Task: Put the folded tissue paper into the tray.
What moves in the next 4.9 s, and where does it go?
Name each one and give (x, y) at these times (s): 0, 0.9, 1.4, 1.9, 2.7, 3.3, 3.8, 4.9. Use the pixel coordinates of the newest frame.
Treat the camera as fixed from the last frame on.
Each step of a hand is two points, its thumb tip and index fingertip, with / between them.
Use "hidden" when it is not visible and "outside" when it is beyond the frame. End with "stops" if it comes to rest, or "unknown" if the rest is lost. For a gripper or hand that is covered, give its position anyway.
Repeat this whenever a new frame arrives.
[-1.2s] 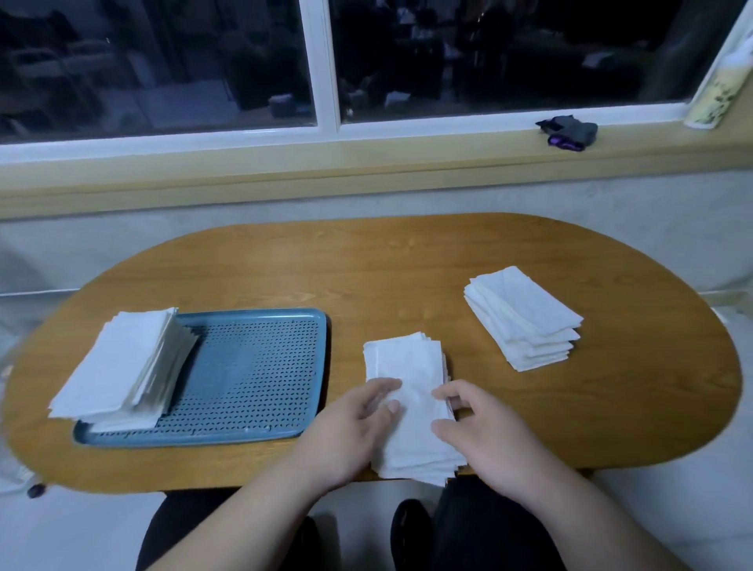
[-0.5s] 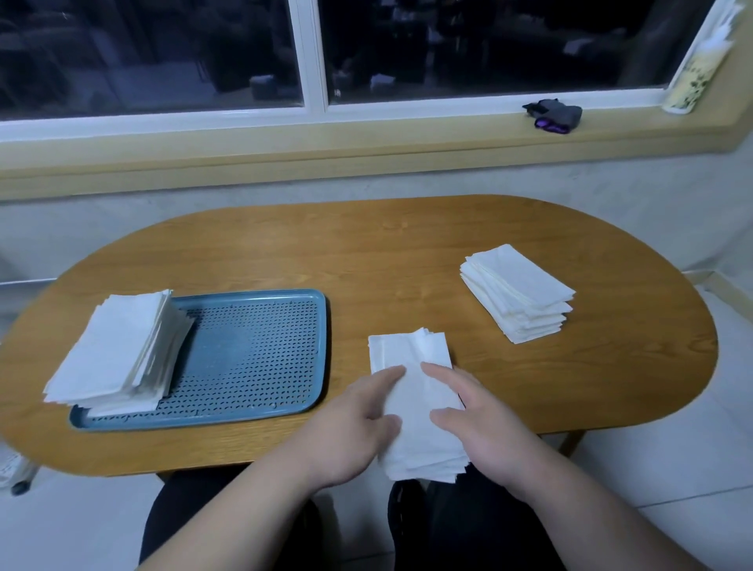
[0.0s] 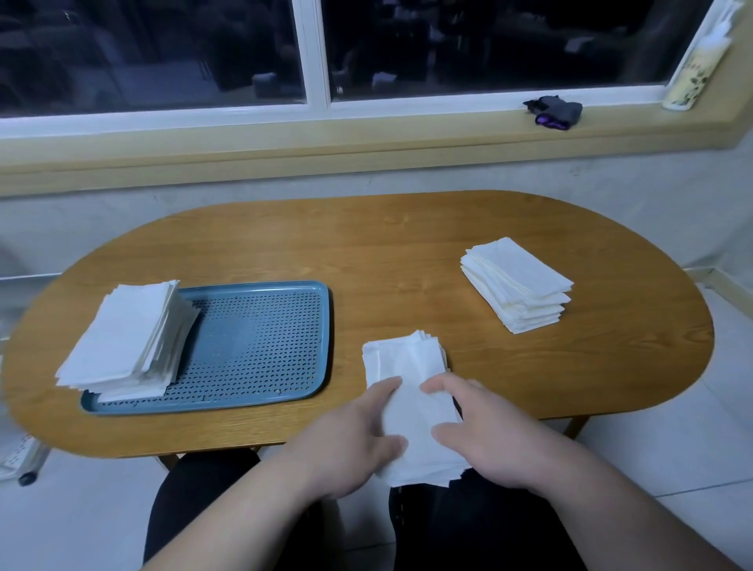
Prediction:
stack of folded white tissues: (413, 409) (305, 357) (226, 316) (231, 328) (210, 331) stops
stack of folded white tissues: (516, 281) (516, 281) (516, 281) (516, 281) (516, 281) (504, 294) (484, 319) (422, 412)
left hand: (405, 431)/(401, 367) (274, 397)/(271, 331) (168, 341)/(179, 295) (182, 336)/(191, 303) (342, 301)/(342, 280) (502, 287)/(483, 257) (505, 298)/(473, 264) (420, 437)/(411, 375)
right hand: (438, 418)/(416, 380) (319, 382)/(303, 331) (227, 337)/(214, 293) (225, 340)/(224, 303) (382, 292)/(378, 269) (533, 261)/(521, 245) (518, 280)/(512, 260) (448, 413)/(425, 377)

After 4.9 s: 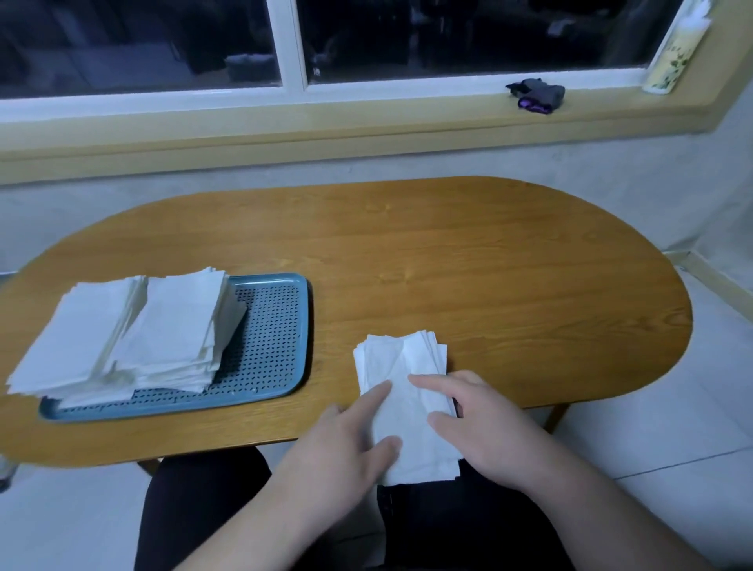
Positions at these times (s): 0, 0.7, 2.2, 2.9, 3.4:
stack of folded white tissues: (177, 325) (177, 325) (200, 329) (331, 287) (355, 268)
stack of folded white tissues: (406, 404) (351, 387) (287, 327) (392, 281) (414, 266)
stack of folded white tissues: (78, 338) (78, 338) (96, 338) (255, 291) (286, 267)
blue perforated plastic tray: (182, 347) (182, 347) (209, 358) (336, 308) (358, 289)
left hand: (401, 433)/(392, 369) (319, 427)/(314, 362) (93, 336)/(67, 303) (266, 301)/(243, 276) (297, 273)/(276, 253)
right hand: (431, 407)/(406, 370) (368, 420)/(344, 378) (257, 327)/(278, 289) (359, 285)/(383, 249) (391, 264)/(411, 234)

